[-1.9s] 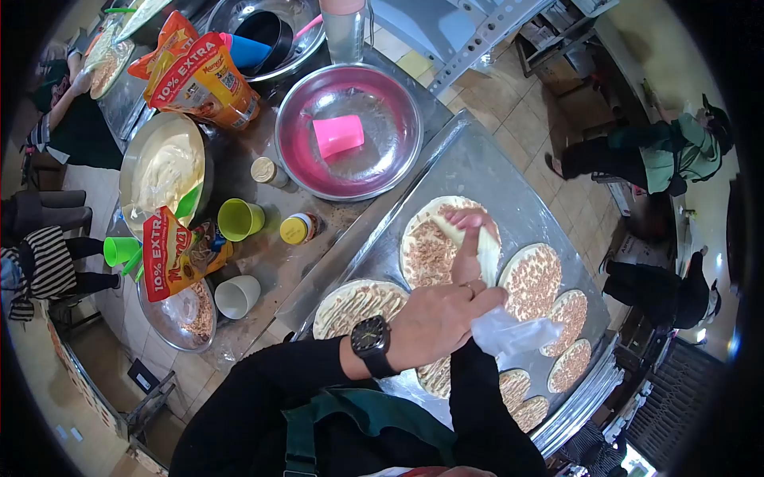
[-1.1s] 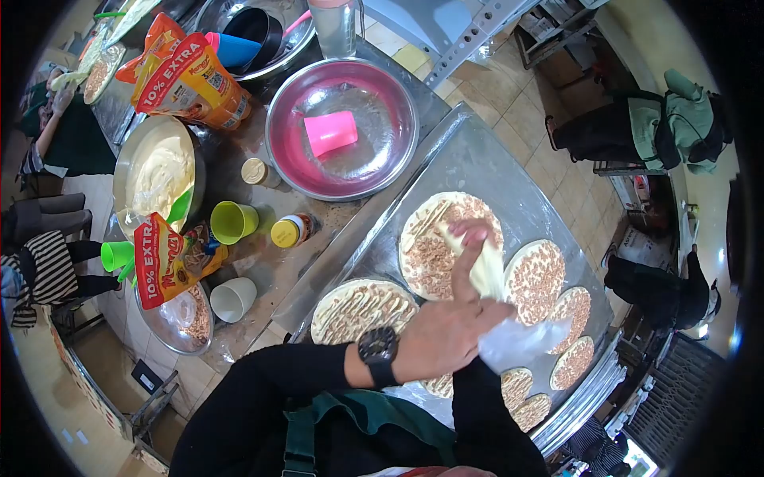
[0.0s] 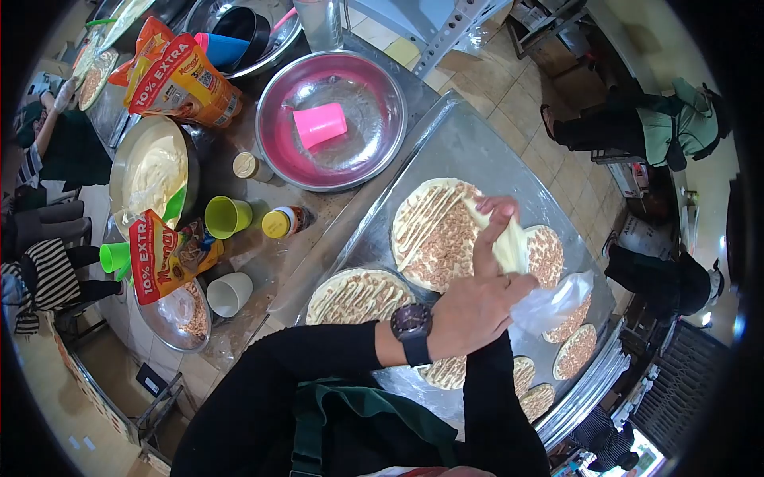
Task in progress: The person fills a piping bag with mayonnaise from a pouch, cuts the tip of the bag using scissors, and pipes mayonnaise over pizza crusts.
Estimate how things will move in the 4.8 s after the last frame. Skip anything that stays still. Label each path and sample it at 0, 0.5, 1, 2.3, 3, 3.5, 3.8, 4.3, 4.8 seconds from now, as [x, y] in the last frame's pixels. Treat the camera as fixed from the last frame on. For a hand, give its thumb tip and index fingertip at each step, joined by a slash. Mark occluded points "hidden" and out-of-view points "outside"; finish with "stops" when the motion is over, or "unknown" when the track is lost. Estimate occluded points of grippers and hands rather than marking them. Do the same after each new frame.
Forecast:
clear piping bag of mayonnaise: [513, 256] [516, 268] [502, 305] [520, 309] [537, 296] [525, 319] [526, 320] [513, 313] [528, 272]
left hand: [510, 314]/[532, 286] [509, 326]/[534, 297] [499, 358]/[523, 332] [513, 357]/[538, 334] [523, 347]/[548, 324] [519, 361]/[541, 341] [519, 364]/[541, 345] [510, 362]/[538, 337] [521, 330]/[545, 303]
right hand: [505, 211]/[485, 216] [512, 224]/[489, 226] [500, 260]/[478, 263] [514, 262]/[498, 268] [538, 254]/[519, 257] [523, 273]/[504, 277] [521, 276]/[506, 284] [503, 266]/[483, 275] [518, 224]/[501, 234]

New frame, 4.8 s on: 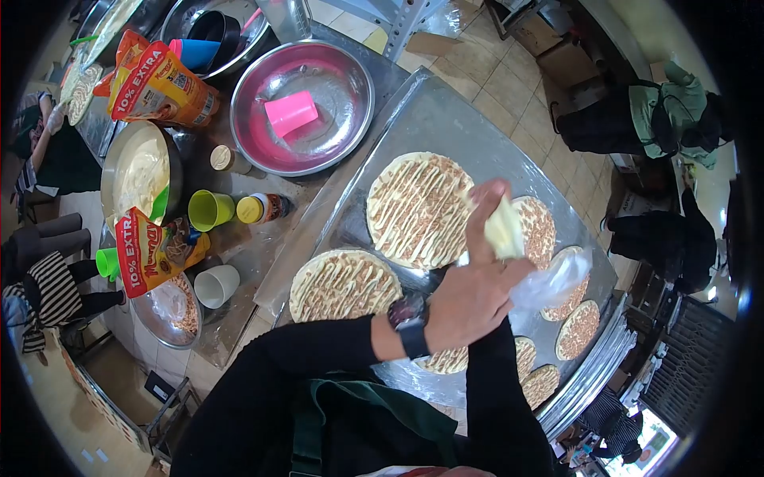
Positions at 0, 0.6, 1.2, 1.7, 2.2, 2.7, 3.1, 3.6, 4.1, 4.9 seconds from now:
clear piping bag of mayonnaise: [506, 238] [497, 221] [462, 233] [507, 363] [523, 419] [541, 448] [550, 436] [533, 434] [506, 437] [568, 306]
left hand: [502, 301]/[526, 269] [500, 281]/[520, 252] [472, 291]/[493, 259] [457, 382]/[470, 361] [512, 450]/[514, 434] [532, 441]/[543, 429] [543, 447]/[553, 438] [533, 434]/[539, 426] [538, 446]/[529, 445] [556, 356]/[573, 336]
right hand: [492, 189]/[478, 202] [482, 169]/[467, 183] [435, 183]/[428, 200] [438, 352]/[449, 321] [489, 444]/[493, 424] [558, 455]/[571, 451] [534, 447]/[558, 431] [535, 439]/[542, 429] [511, 412]/[520, 411] [574, 254]/[553, 260]

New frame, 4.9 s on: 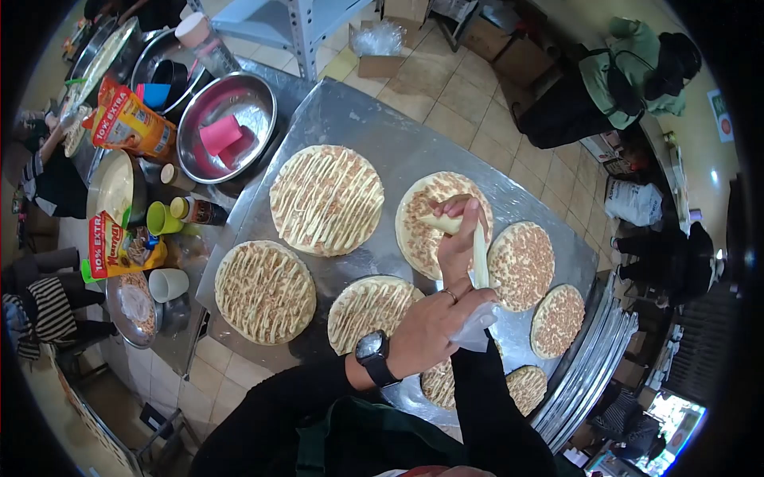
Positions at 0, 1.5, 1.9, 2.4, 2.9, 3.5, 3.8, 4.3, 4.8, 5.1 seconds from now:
clear piping bag of mayonnaise: [480, 265] [496, 204] [484, 260] [482, 275] [506, 259] [513, 263] [524, 250] [513, 280] [514, 290] [539, 245]
left hand: [474, 331]/[490, 301] [496, 266]/[510, 229] [494, 312]/[507, 281] [497, 324]/[515, 297] [510, 317]/[530, 287] [515, 319]/[538, 290] [524, 310]/[545, 281] [520, 334]/[541, 306] [519, 340]/[542, 315] [537, 303]/[557, 275]
right hand: [477, 203]/[455, 217] [492, 165]/[471, 180] [479, 217]/[458, 232] [477, 237]/[454, 252] [497, 218]/[478, 234] [507, 225]/[488, 237] [521, 213]/[502, 223] [510, 244]/[491, 254] [513, 252]/[494, 261] [539, 208]/[520, 217]

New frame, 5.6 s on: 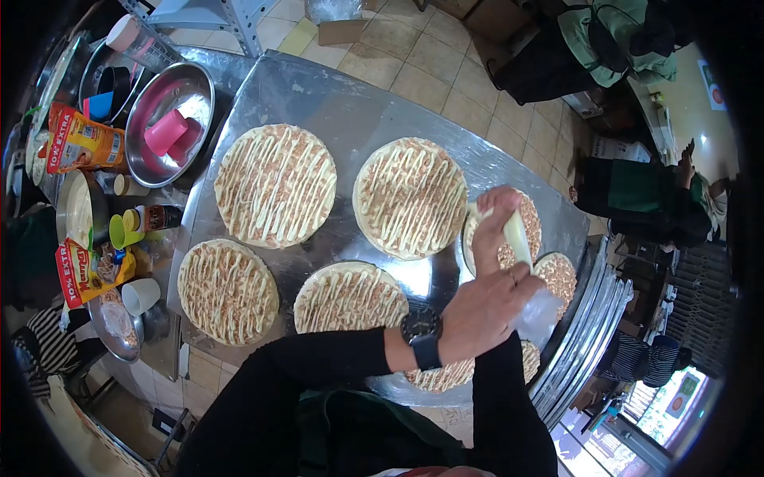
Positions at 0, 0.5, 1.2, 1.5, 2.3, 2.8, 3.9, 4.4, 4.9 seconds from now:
clear piping bag of mayonnaise: [518, 243] [522, 280] [548, 347] [550, 300] [557, 266] [551, 297] [556, 307] [573, 278] [583, 256]
left hand: [511, 316]/[538, 285] [522, 349]/[549, 317] [551, 406]/[567, 382] [546, 364]/[559, 337] [565, 325]/[579, 297] [562, 347]/[576, 322] [566, 354]/[582, 330] [574, 329]/[590, 306] [579, 313]/[598, 290]
right hand: [515, 196]/[494, 209] [497, 243]/[487, 244] [538, 310]/[516, 315] [547, 236]/[524, 260] [547, 211]/[523, 231] [537, 242]/[516, 263] [545, 253]/[524, 271] [566, 227]/[544, 243] [578, 207]/[558, 224]

